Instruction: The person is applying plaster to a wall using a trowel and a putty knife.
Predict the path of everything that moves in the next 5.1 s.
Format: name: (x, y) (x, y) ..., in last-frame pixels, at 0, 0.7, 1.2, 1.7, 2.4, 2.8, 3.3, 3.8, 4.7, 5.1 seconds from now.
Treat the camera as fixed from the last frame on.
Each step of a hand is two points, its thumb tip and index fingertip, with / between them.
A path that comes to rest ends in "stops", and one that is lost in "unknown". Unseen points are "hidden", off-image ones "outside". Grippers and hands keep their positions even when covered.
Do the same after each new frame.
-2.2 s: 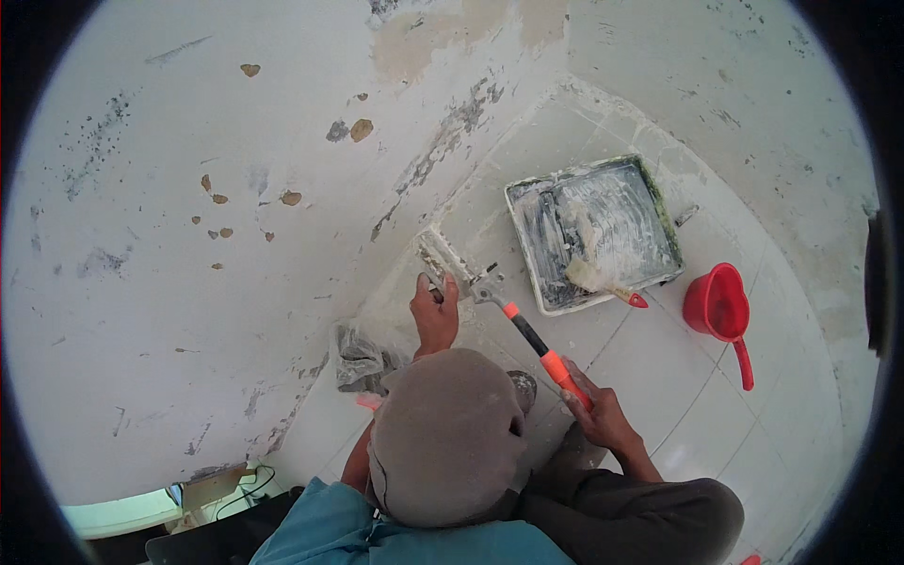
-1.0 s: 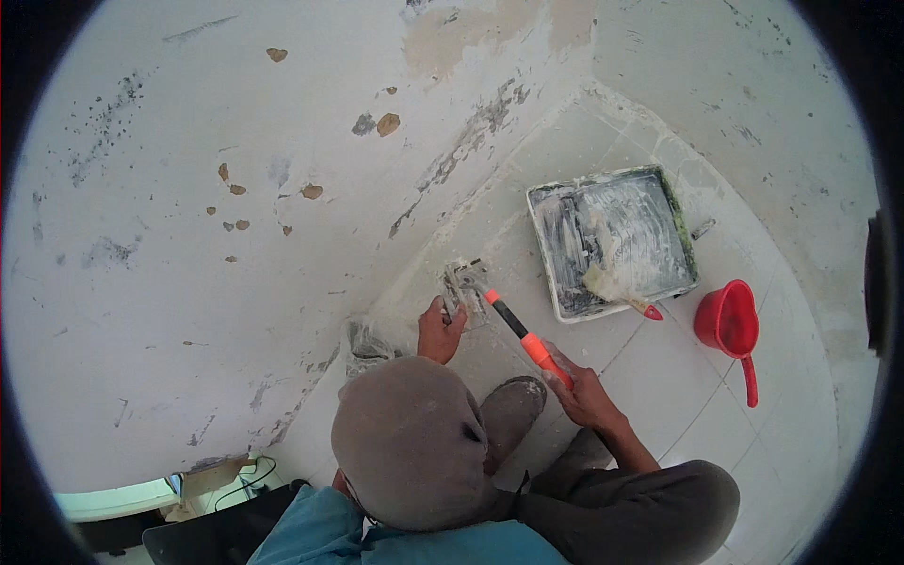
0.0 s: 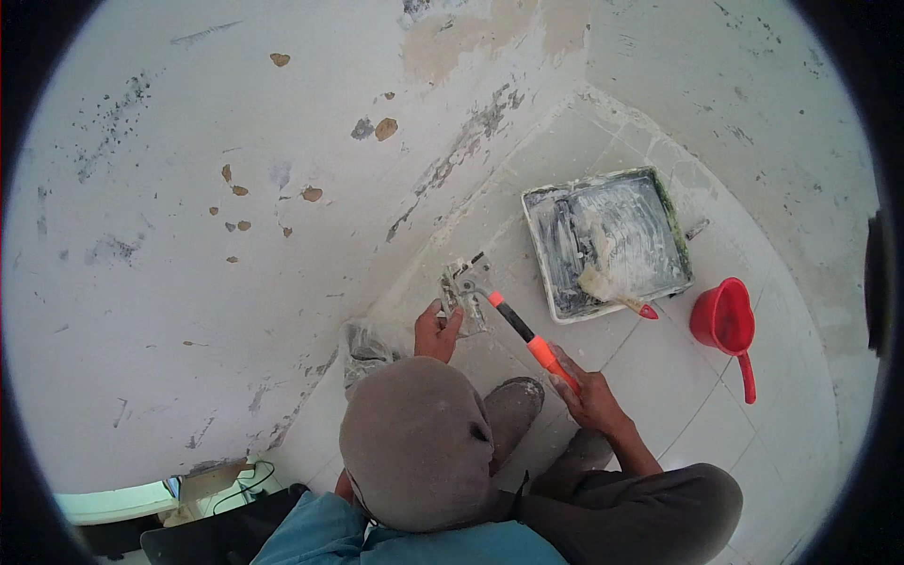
plaster-covered rectangular trowel: (463, 298) (466, 302) (407, 296) (447, 307) (439, 305) (419, 296) (416, 284) (420, 250) (450, 240) (430, 251)
long orange and black scraper: (547, 357) (551, 338) (547, 359) (561, 363) (561, 363) (561, 363) (559, 361) (577, 370) (576, 373) (563, 374)
left hand: (459, 310)/(453, 307) (473, 330)/(455, 316) (393, 308)/(409, 311) (432, 316)/(449, 314) (418, 321)/(440, 316) (398, 314)/(420, 299) (404, 308)/(416, 286) (415, 264)/(427, 248) (447, 248)/(448, 228) (424, 263)/(432, 246)
right hand: (556, 380)/(556, 345) (559, 361)/(561, 330) (560, 386)/(559, 355) (595, 269)/(594, 263) (583, 258)/(589, 249) (518, 315)/(519, 291) (575, 387)/(579, 362) (591, 396)/(593, 359) (587, 404)/(591, 362) (577, 405)/(578, 366)

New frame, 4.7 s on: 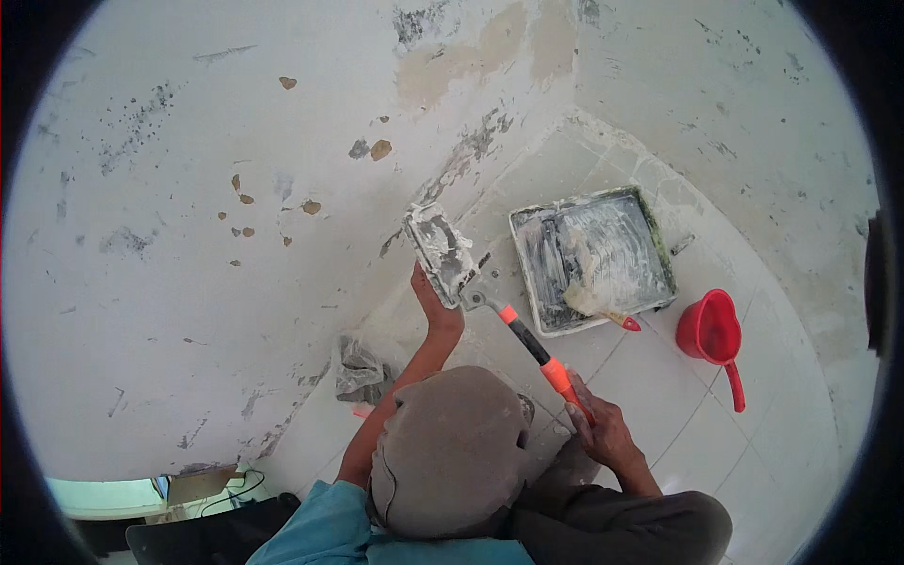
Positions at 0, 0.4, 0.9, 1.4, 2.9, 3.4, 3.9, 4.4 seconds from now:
plaster-covered rectangular trowel: (441, 254) (422, 264) (422, 265) (443, 277) (449, 292) (473, 305) (409, 311) (409, 320)
long orange and black scraper: (561, 381) (548, 383) (554, 378) (547, 366) (543, 362) (544, 349) (553, 336) (526, 344)
left hand: (437, 261)/(439, 243) (415, 276)/(424, 260) (418, 277)/(426, 264) (431, 289)/(445, 280) (434, 293)/(453, 289) (458, 303)/(473, 298) (395, 312)/(414, 306) (391, 314)/(408, 325)
right hand: (572, 412)/(575, 371) (563, 414)/(564, 376) (567, 408)/(568, 368) (559, 399)/(561, 358) (556, 387)/(556, 352) (556, 378)/(558, 341) (566, 369)/(573, 331) (543, 378)/(541, 347)

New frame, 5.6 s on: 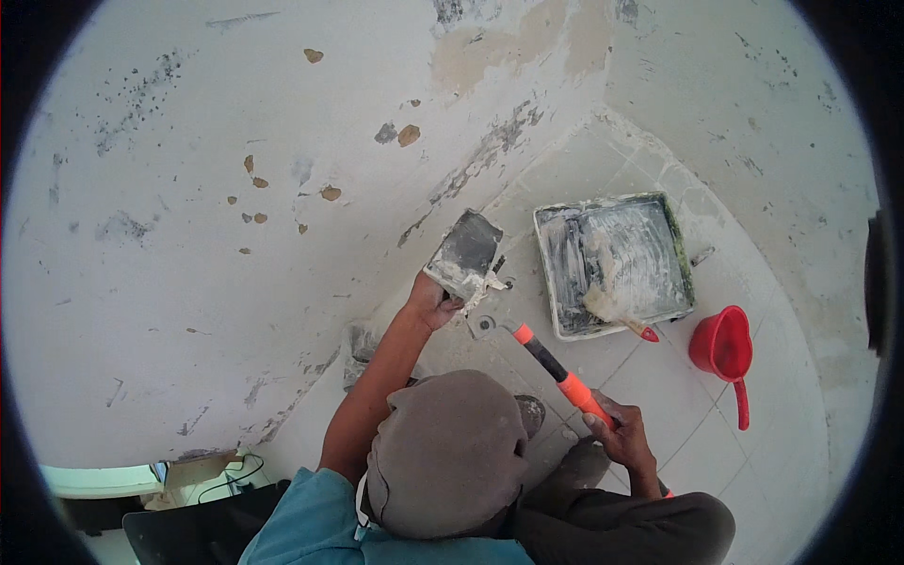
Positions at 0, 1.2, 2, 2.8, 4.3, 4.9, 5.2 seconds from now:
plaster-covered rectangular trowel: (463, 254) (434, 219) (467, 275) (475, 286) (479, 293) (467, 291) (491, 308)
long orange and black scraper: (579, 394) (596, 378) (587, 387) (584, 389) (595, 371) (575, 380) (578, 363)
left hand: (444, 255)/(461, 251) (439, 235)/(444, 219) (477, 284)/(460, 247) (487, 290)/(475, 259) (464, 303)/(471, 278) (476, 300)/(460, 271) (491, 310)/(474, 284)
right hand: (588, 419)/(591, 394) (600, 406)/(601, 382) (594, 411)/(599, 385) (589, 416)/(594, 389) (596, 396)/(599, 372) (578, 404)/(581, 385) (583, 388)/(582, 369)

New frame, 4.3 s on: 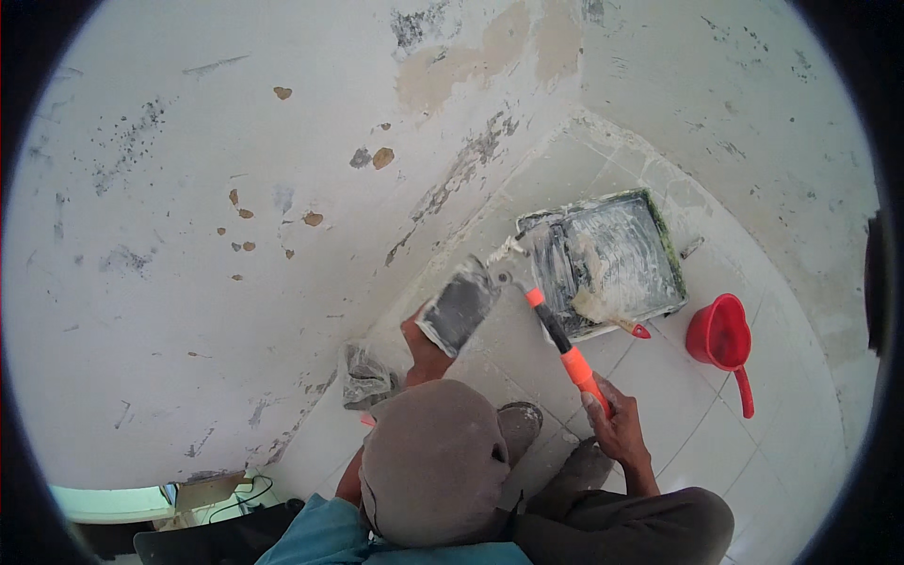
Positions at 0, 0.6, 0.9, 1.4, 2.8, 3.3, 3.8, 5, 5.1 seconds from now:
plaster-covered rectangular trowel: (458, 305) (447, 304) (474, 319) (458, 318) (436, 292) (439, 295) (449, 284) (475, 314) (455, 305)
long orange and black scraper: (581, 373) (562, 383) (564, 366) (558, 381) (565, 383) (549, 377) (570, 381) (573, 370) (560, 382)
left hand: (443, 316)/(449, 291) (456, 312)/(439, 285) (473, 321)/(455, 297) (474, 319)/(455, 291) (446, 311)/(416, 299) (451, 307)/(431, 277) (441, 303)/(431, 294) (456, 339)/(451, 326) (445, 328)/(438, 319)
right hand: (583, 397)/(586, 373) (567, 407)/(569, 387) (570, 391)/(568, 371) (571, 403)/(571, 381) (569, 406)/(572, 387) (564, 399)/(559, 382) (577, 406)/(583, 381) (576, 393)/(577, 374) (571, 401)/(572, 381)

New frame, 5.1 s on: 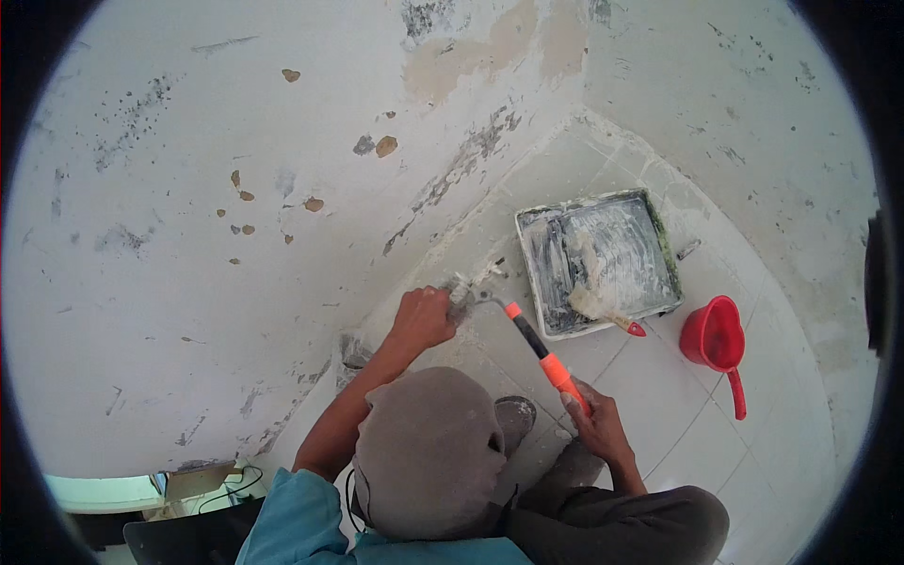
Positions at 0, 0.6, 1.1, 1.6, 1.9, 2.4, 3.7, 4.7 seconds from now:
plaster-covered rectangular trowel: (458, 297) (440, 318) (466, 345) (481, 332) (517, 315) hidden (631, 295) (631, 295)
long orange and black scraper: (559, 377) (540, 391) (570, 370) (582, 368) (618, 363) (650, 379) (566, 362) (575, 406)
left hand: (447, 320)/(440, 310) (423, 336)/(422, 327) (462, 358)/(447, 344) (464, 347)/(465, 333) (502, 317)/(507, 314) (624, 290)/(612, 283) (492, 298)/(489, 268) (415, 292)/(405, 297)
right hand: (570, 397)/(572, 377) (549, 409)/(549, 392) (572, 395)/(577, 378) (583, 394)/(583, 375) (612, 389)/(612, 370) (640, 403)/(646, 384) (573, 389)/(583, 366) (583, 427)/(589, 407)

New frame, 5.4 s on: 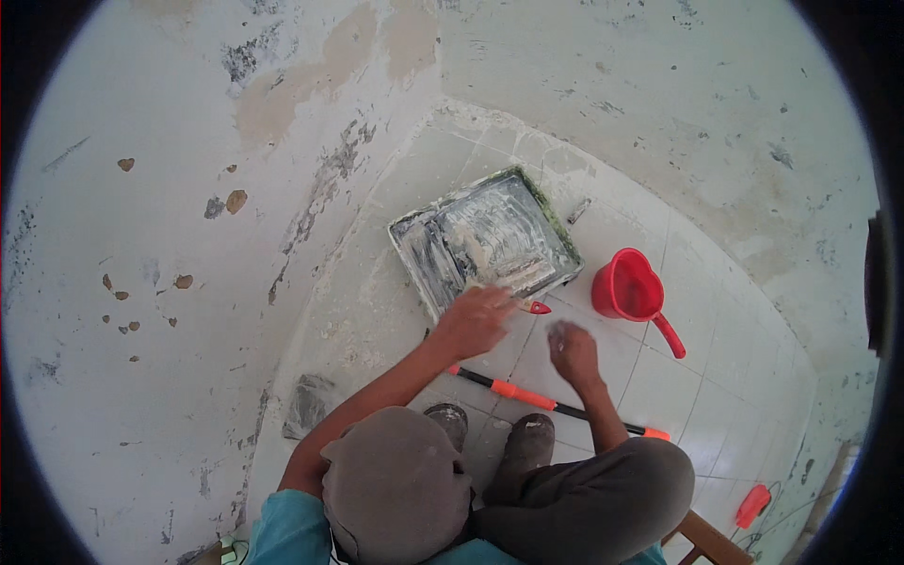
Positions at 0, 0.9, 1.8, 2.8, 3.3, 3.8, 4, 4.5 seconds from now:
plaster-covered rectangular trowel: (524, 271) (562, 334) (563, 400) (558, 421) (558, 421) (558, 421) (558, 421) hidden
black plaster-smeared paint tray: (484, 244) (484, 244) (484, 244) (463, 179) (446, 224) (487, 244) (488, 270) (503, 285)
paintbrush with red-tipped handle: (525, 304) (490, 296) (489, 276) (257, 364) (267, 366) (256, 355) (273, 358) (340, 314)
left hand: (504, 322)/(510, 300) (516, 311)/(524, 287) (512, 281)/(507, 263) (220, 387)/(226, 374) (225, 387)/(232, 376) (221, 383)/(224, 368) (237, 379)/(244, 366) (310, 326)/(309, 318)
right hand: (549, 339)/(553, 333) (574, 341)/(587, 324) (573, 402)/(583, 396) (518, 165)/(522, 166) (506, 200)/(498, 213) (506, 312)/(496, 302) (508, 335)/(502, 326) (501, 356)/(509, 340)

